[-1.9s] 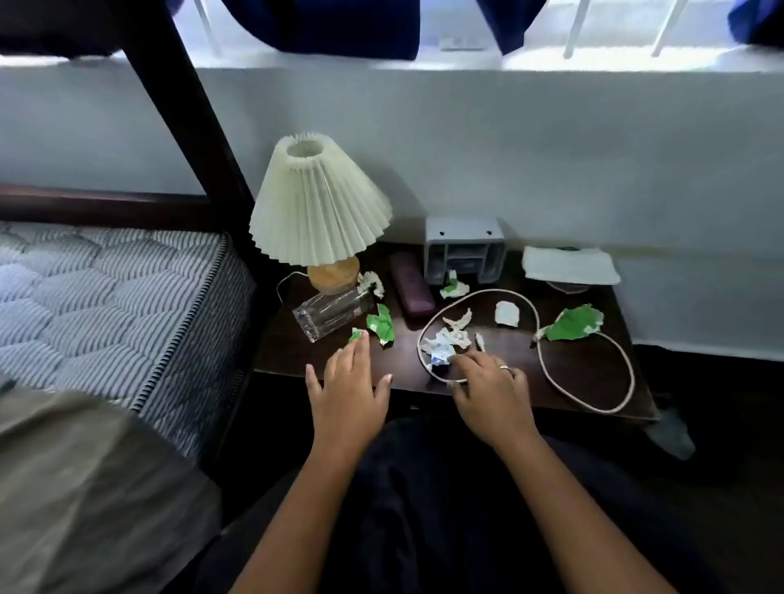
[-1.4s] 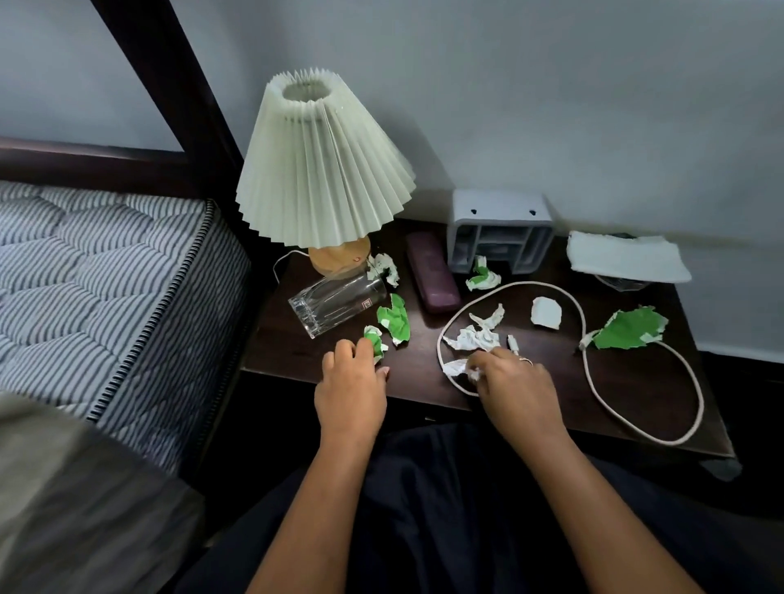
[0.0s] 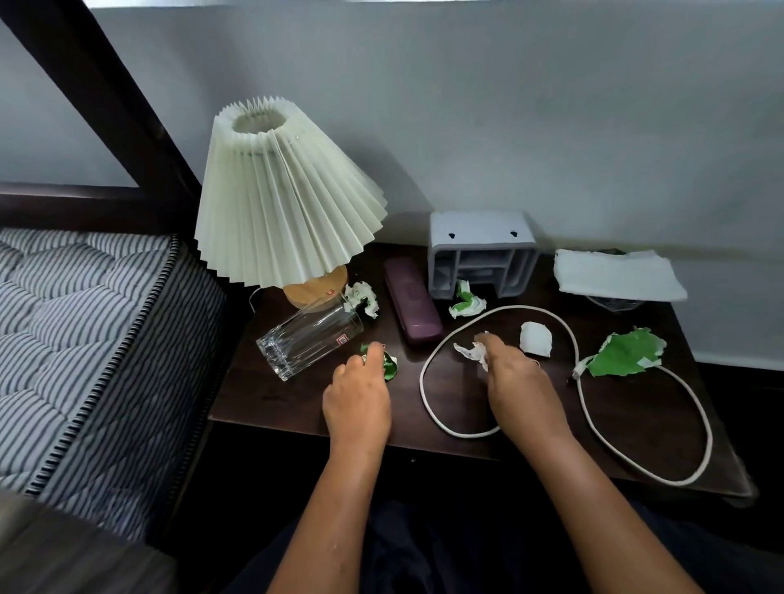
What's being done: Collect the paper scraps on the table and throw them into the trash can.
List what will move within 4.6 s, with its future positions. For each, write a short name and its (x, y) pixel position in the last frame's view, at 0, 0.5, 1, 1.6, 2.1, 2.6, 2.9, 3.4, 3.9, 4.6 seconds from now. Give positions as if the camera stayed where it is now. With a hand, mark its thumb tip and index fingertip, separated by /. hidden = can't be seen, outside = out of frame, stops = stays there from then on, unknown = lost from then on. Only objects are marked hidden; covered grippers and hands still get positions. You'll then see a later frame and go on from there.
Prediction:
crumpled green paper scrap: (385, 363) (382, 363) (475, 363) hidden hidden hidden hidden hidden hidden hidden
green and white paper scrap: (467, 303) (467, 303) (467, 303) (474, 302) (516, 323) (516, 371) (517, 352) hidden hidden hidden
square white paper scrap: (535, 339) (535, 339) (535, 339) (535, 339) (537, 338) (529, 338) (545, 324) (513, 319) (485, 314) (488, 318)
left hand: (367, 369)/(373, 343) (392, 352)/(382, 363) (491, 346)/(481, 338) (475, 343)/(486, 307) (499, 311)/(511, 305) (515, 358)/(510, 338) (514, 341)/(510, 339) (426, 279)/(404, 305) (372, 302)/(375, 289) (385, 310)/(389, 302)
right hand: (493, 362)/(479, 343) (468, 350)/(478, 359) (602, 335)/(613, 323) (623, 325)/(632, 357) (538, 352)/(542, 313) (533, 330)/(532, 327) (537, 317)/(546, 334) (490, 300)/(491, 310) (464, 297)/(471, 313) (466, 303)/(475, 314)

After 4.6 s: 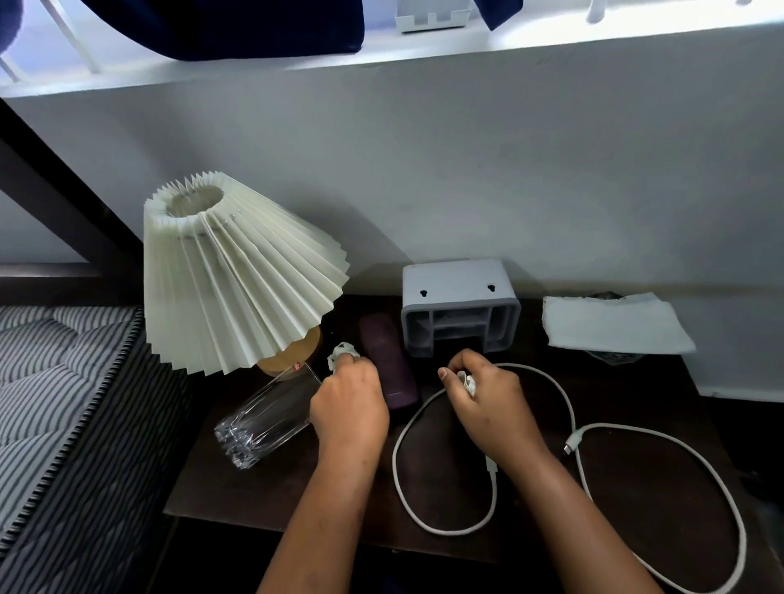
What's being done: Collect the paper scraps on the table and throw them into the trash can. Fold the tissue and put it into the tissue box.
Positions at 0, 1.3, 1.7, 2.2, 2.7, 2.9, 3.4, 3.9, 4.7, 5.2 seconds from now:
bunch of paper scraps: hidden (475, 385) (538, 388) outside outside hidden hidden hidden hidden hidden
grey plastic tissue box: (459, 307) (459, 307) (459, 307) (459, 307) (459, 307) (459, 307) (459, 307) (459, 307) (474, 299) (471, 306)
left hand: (353, 381)/(359, 369) (409, 338)/(462, 341) (512, 349)/(541, 353) outside outside outside (476, 362)/(498, 362) (404, 311)/(396, 305) (430, 305)/(419, 285) (442, 316)/(411, 291)
right hand: (440, 369)/(450, 382) (531, 331)/(475, 329) (562, 338)/(528, 369) outside outside outside (690, 352)/(648, 340) (527, 292)/(523, 288) (544, 299)/(529, 291) (554, 340)/(549, 327)

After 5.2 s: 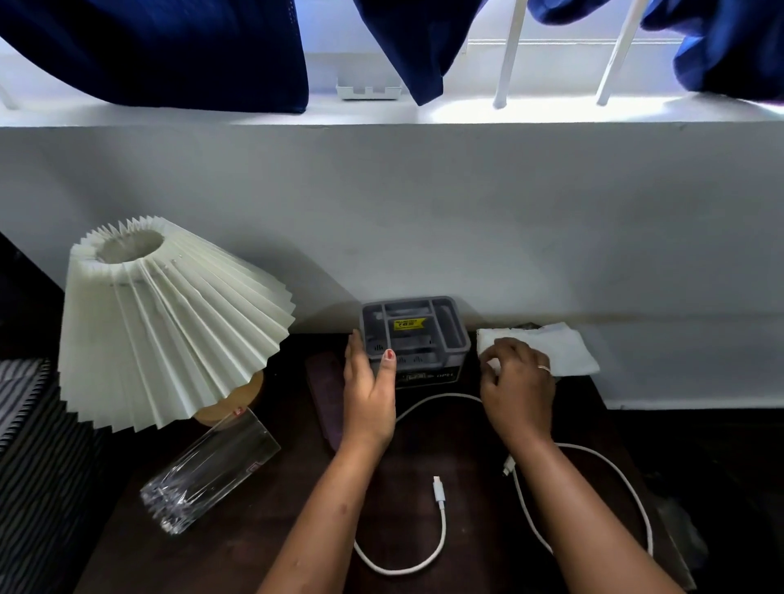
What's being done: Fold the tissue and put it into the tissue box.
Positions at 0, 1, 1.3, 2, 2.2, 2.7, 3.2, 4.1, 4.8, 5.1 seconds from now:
white tissue: (540, 350) (450, 281) (412, 307) (402, 302) (401, 285) (453, 277) (439, 263) (423, 260) (424, 267) (428, 264)
left hand: (388, 352)/(357, 328) (433, 340)/(417, 303) (402, 343)/(393, 306) (383, 334)/(384, 307) (394, 343)/(392, 303) (403, 363)/(408, 338) (380, 382)/(390, 332) (382, 389)/(393, 339) (409, 349)/(399, 310) (423, 324)/(417, 288)
right hand: (489, 368)/(484, 357) (464, 265)/(477, 267) (412, 294)/(413, 290) (422, 337)/(411, 280) (390, 339)/(401, 284) (435, 295)/(450, 274) (419, 286)/(427, 275) (399, 315)/(406, 314) (418, 314)/(418, 288) (428, 322)/(421, 294)

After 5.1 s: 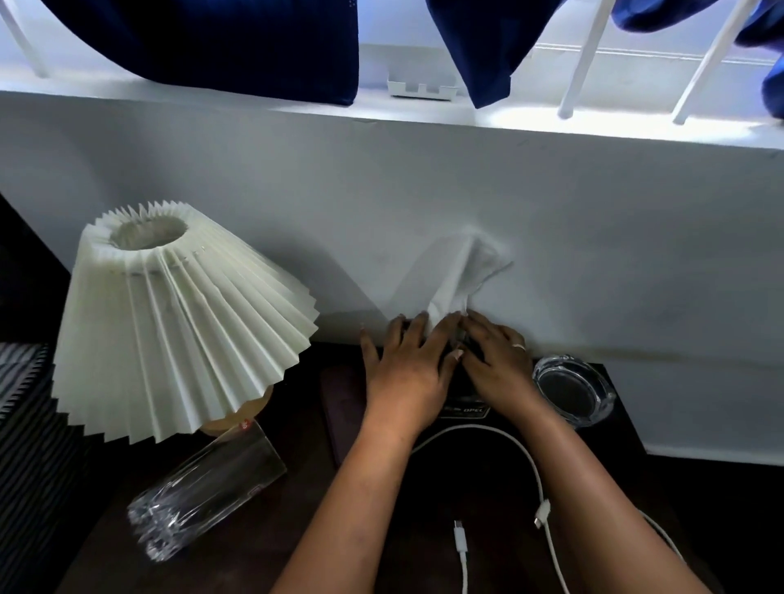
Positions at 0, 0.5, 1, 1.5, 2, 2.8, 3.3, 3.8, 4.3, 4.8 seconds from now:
white tissue: (463, 280) (447, 288) (459, 290) (445, 291) (438, 291) (438, 297) (447, 302) (447, 307) (455, 294) (455, 294)
left hand: (456, 347)/(452, 306) (441, 338)/(432, 308) (446, 349)/(431, 325) (443, 349)/(426, 319) (439, 348)/(429, 318) (436, 350)/(429, 311) (435, 352)/(432, 320) (431, 350)/(419, 304) (411, 379)/(406, 321) (409, 374)/(398, 329)
right hand: (458, 344)/(452, 312) (467, 343)/(455, 313) (457, 340)/(447, 327) (461, 335)/(458, 327) (453, 336)/(447, 329) (459, 332)/(450, 320) (453, 336)/(442, 324) (466, 328)/(460, 307) (458, 374)/(494, 325) (455, 374)/(496, 321)

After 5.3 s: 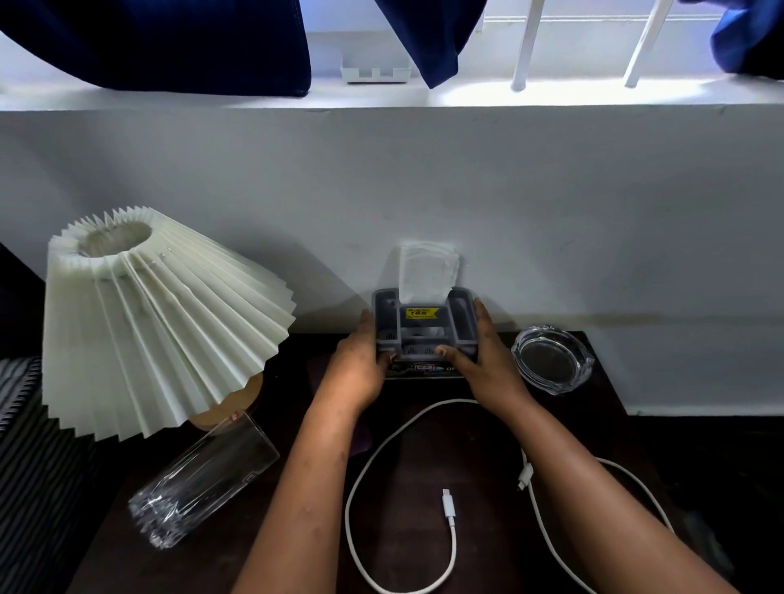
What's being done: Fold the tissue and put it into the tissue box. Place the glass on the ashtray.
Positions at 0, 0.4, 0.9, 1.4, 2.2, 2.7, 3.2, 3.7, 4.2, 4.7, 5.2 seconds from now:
clear drinking glass: (203, 479) (203, 479) (203, 479) (221, 466) (285, 460) (464, 366) (579, 336) (572, 335) (575, 324) stops
left hand: (392, 348)/(373, 305) (384, 355)/(360, 298) (285, 496)/(251, 424) (228, 499)/(192, 430) (319, 464)/(264, 446) (455, 415)/(427, 342) (558, 414)/(540, 344) (551, 413)/(533, 358) (552, 407)/(525, 352) (556, 408)/(535, 345) (530, 402)/(538, 344)
right hand: (435, 347)/(467, 293) (447, 352)/(500, 298) (316, 487)/(315, 448) (251, 495)/(287, 422) (279, 446)/(296, 414) (437, 411)/(462, 354) (543, 349)/(583, 318) (540, 350)/(579, 321) (536, 386)/(570, 337) (543, 371)/(571, 331) (543, 392)/(587, 338)

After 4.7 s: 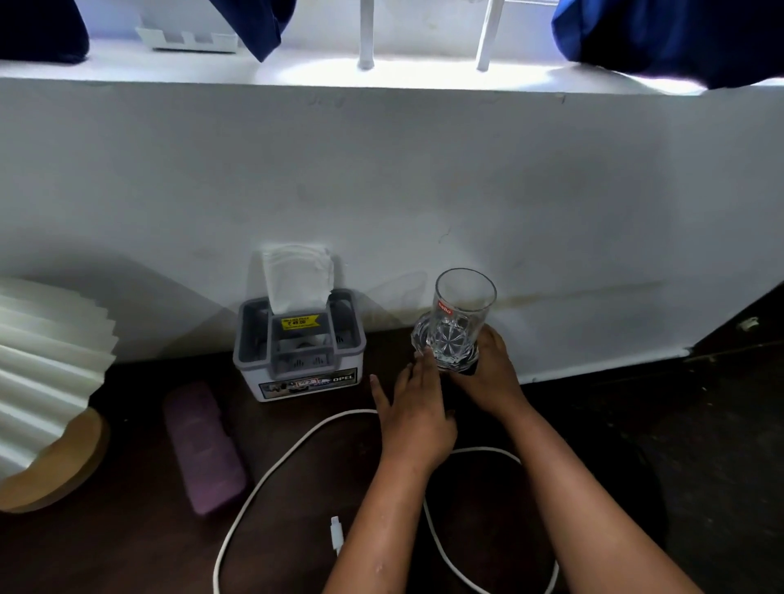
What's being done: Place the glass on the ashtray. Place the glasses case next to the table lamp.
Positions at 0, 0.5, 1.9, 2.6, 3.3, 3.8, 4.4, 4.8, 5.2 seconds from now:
grey plastic tissue box: (301, 345) (301, 345) (301, 345) (301, 345) (301, 345) (301, 348) (297, 342) (278, 346) (265, 351)
purple glasses case: (205, 447) (205, 447) (189, 426) (194, 414) (163, 414) (154, 417) stops
left hand: (448, 402)/(424, 340) (420, 402)/(425, 340) (171, 466)/(163, 453) (204, 475)/(175, 430) (185, 499)/(148, 435) (220, 489)/(198, 423) (223, 492)/(191, 428) (211, 481)/(185, 429) (217, 481)/(187, 429)
right hand: (435, 365)/(460, 321) (436, 387)/(476, 325) (184, 457)/(208, 408) (200, 439)/(226, 398) (179, 462)/(191, 399) (278, 362)/(290, 326) (317, 362)/(326, 329) (299, 365)/(315, 340) (289, 369)/(304, 345)

